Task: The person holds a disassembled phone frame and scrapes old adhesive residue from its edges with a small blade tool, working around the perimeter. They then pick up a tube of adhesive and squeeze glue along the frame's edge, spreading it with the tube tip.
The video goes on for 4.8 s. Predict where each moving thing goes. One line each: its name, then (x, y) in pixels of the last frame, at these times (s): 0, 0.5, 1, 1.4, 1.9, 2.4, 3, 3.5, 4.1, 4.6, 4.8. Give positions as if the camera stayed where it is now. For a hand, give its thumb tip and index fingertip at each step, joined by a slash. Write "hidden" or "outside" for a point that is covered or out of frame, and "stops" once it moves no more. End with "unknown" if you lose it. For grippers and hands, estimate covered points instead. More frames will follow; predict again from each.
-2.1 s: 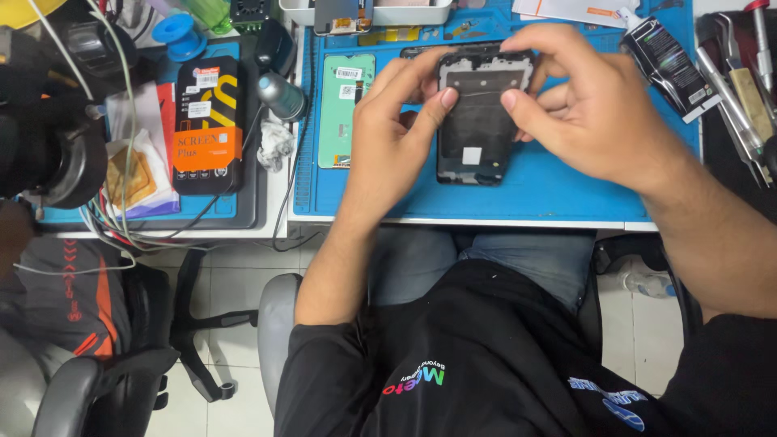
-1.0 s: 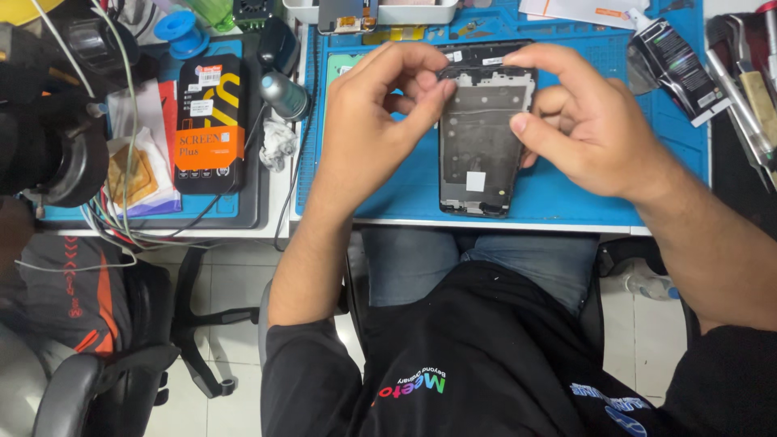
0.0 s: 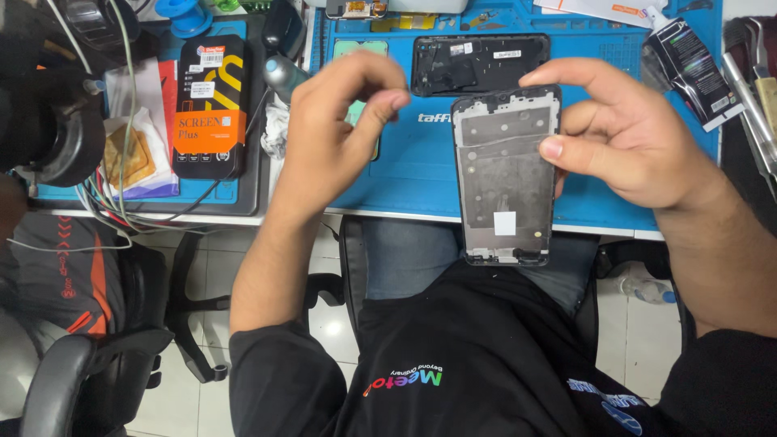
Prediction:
phone mid-frame with grey metal plate: (506, 177) (505, 172) (506, 180) (507, 175) (518, 177) (524, 177) (505, 188) (518, 172) (509, 162) stops
left hand: (407, 91)/(396, 84) (458, 101)/(457, 89) (414, 56)/(400, 26) (463, 91)/(458, 94) (422, 72)/(410, 21) (466, 118)/(487, 87) (476, 69)/(482, 80) (432, 89)/(437, 83) (485, 100)/(475, 96) (500, 109)/(491, 67) (509, 102)/(516, 69)
right hand: (551, 147)/(528, 87) (551, 148)/(530, 83) (552, 148)/(528, 86) (554, 148)/(532, 83) (567, 147)/(545, 80) (577, 141)/(556, 69) (553, 158)/(527, 95) (572, 141)/(554, 68) (550, 139)/(541, 77) (552, 139)/(556, 68) (549, 149)/(568, 64)

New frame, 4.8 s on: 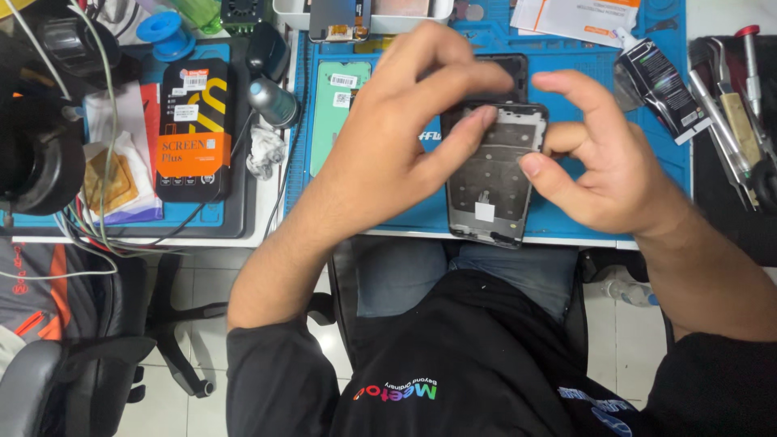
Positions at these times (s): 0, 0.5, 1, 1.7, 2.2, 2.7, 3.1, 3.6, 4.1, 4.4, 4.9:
phone mid-frame with grey metal plate: (492, 174) (484, 167) (470, 162) (469, 166) (471, 164) (475, 159) (482, 158) (486, 183) (498, 208) (496, 203) (471, 167)
left hand: (491, 120)/(497, 89) (464, 98)/(474, 86) (445, 97)/(455, 92) (448, 94)/(443, 20) (418, 121)/(497, 117) (425, 108)/(503, 109) (436, 98)/(522, 110) (437, 97)/(541, 149) (453, 124)/(544, 155) (455, 116)/(548, 166) (401, 84)/(531, 132)
right hand: (532, 163)/(546, 82) (513, 153)/(506, 90) (495, 143)/(498, 82) (498, 110)/(501, 98) (498, 105)/(505, 90) (497, 115)/(511, 90) (512, 102)/(522, 82) (672, 88)/(636, 82) (512, 212)/(515, 154) (504, 201)/(498, 152) (711, 200)/(696, 192)

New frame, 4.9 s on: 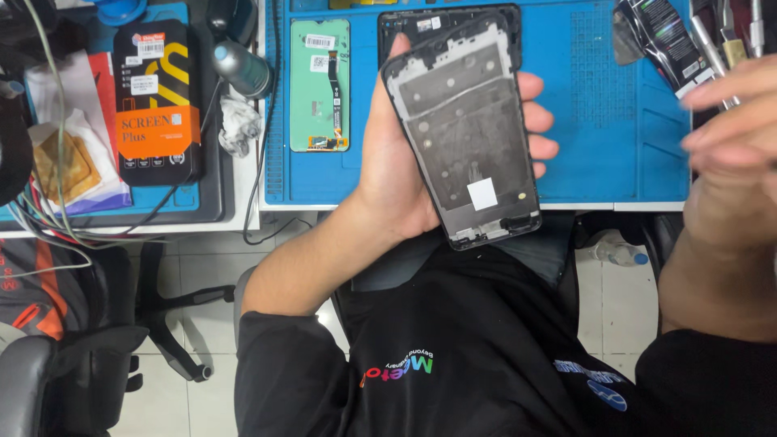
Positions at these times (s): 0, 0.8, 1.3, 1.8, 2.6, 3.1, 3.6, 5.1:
phone mid-frame with grey metal plate: (465, 134) (489, 123) (450, 103) (490, 134) (479, 139) (479, 139) (487, 148) (483, 146)
black adhesive tube: (667, 44) (667, 44) (667, 44) (667, 44) (667, 44) hidden hidden (594, 239)
left hand: (385, 43)/(528, 92) (396, 32)/(538, 55) (348, 84)/(451, 47) (446, 179)/(428, 84) (470, 285)/(489, 266) (391, 149)/(376, 111) (445, 193)/(442, 106) (490, 246)/(488, 231)
right hand: (712, 156)/(695, 149) (516, 233)/(475, 154) (484, 194)/(545, 75) (539, 180)/(556, 92) (483, 202)/(449, 206) (639, 47)/(650, 43) (660, 68)/(663, 47) (549, 277)/(536, 235)

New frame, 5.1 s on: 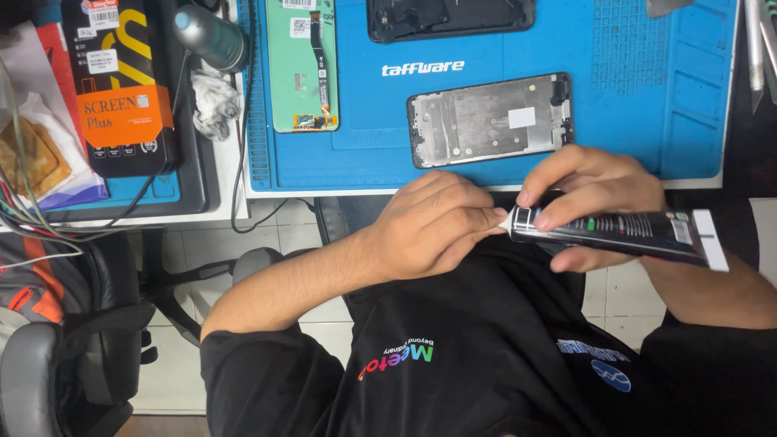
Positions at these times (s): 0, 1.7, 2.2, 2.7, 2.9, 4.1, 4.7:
phone mid-frame with grey metal plate: (490, 120) (406, 70) (412, 56) (441, 45) (450, 56) (476, 54) (494, 116)
black adhesive tube: (613, 229) hidden outside stops
left hand: (497, 230)/(495, 215) (378, 39)/outside (391, 8)/outside (447, 8)/outside (478, 44)/(472, 25) (478, 54)/outside (487, 107)/(494, 30)

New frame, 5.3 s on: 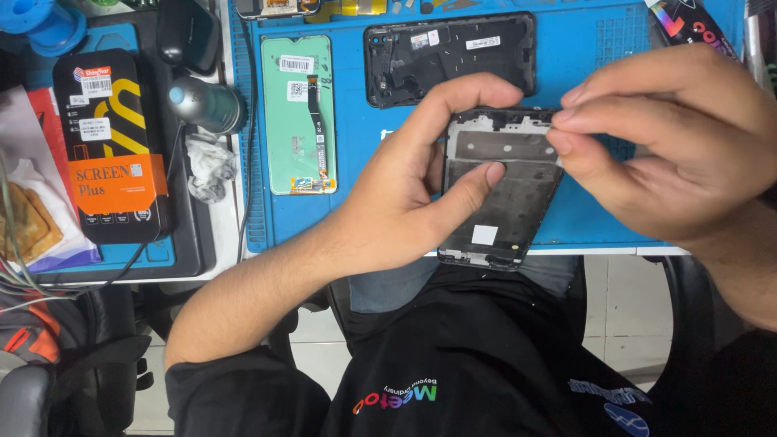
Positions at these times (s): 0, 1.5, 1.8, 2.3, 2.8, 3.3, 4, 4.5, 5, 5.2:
phone mid-frame with grey metal plate: (499, 187) (493, 205) (495, 211) (494, 209) (486, 216) (488, 222) (484, 207) (480, 207) (485, 207) (488, 195)
left hand: (493, 175)/(503, 108) (484, 137)/(508, 128) (484, 137)/(509, 135) (487, 141)/(510, 137) (501, 151)/(507, 153) (506, 150)/(516, 154) (506, 144)/(511, 136) (491, 134)/(496, 134) (493, 151)/(502, 130) (491, 160)/(503, 92)
right hand: (555, 135)/(571, 115) (534, 146)/(544, 127) (542, 149)/(551, 126) (544, 151)/(568, 132) (522, 163)/(546, 139) (517, 160)/(546, 135) (528, 132)/(552, 101) (512, 145)/(530, 111) (514, 136)/(526, 114) (519, 132)/(531, 114)

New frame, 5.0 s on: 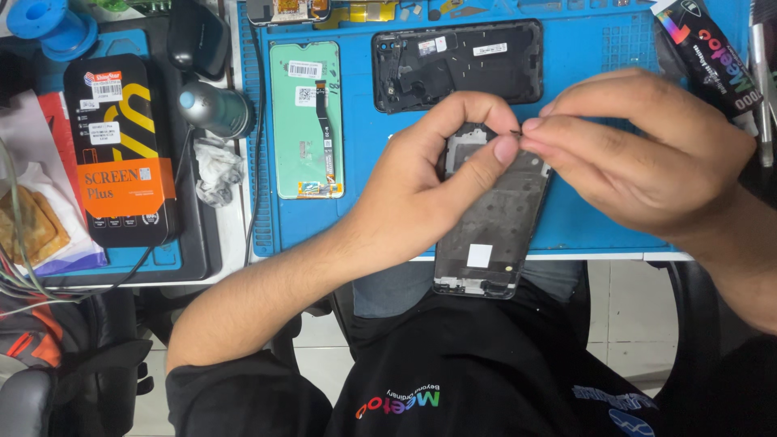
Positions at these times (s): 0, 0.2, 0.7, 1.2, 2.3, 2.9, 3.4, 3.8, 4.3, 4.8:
left hand: (499, 156)/(507, 135) (497, 164)/(509, 97) (497, 166)/(506, 120) (490, 154)/(508, 120) (488, 130)/(510, 127) (494, 135)/(509, 126) (494, 134)/(508, 121) (496, 138)/(512, 129) (503, 140)/(506, 138) (506, 149)/(509, 147)
right hand: (520, 141)/(533, 119) (525, 137)/(537, 119) (521, 136)/(533, 117) (521, 134)/(525, 114) (526, 129)/(531, 115) (523, 131)/(533, 119) (540, 124)/(530, 108) (526, 139)/(537, 99) (534, 146)/(554, 98) (528, 159)/(547, 103)

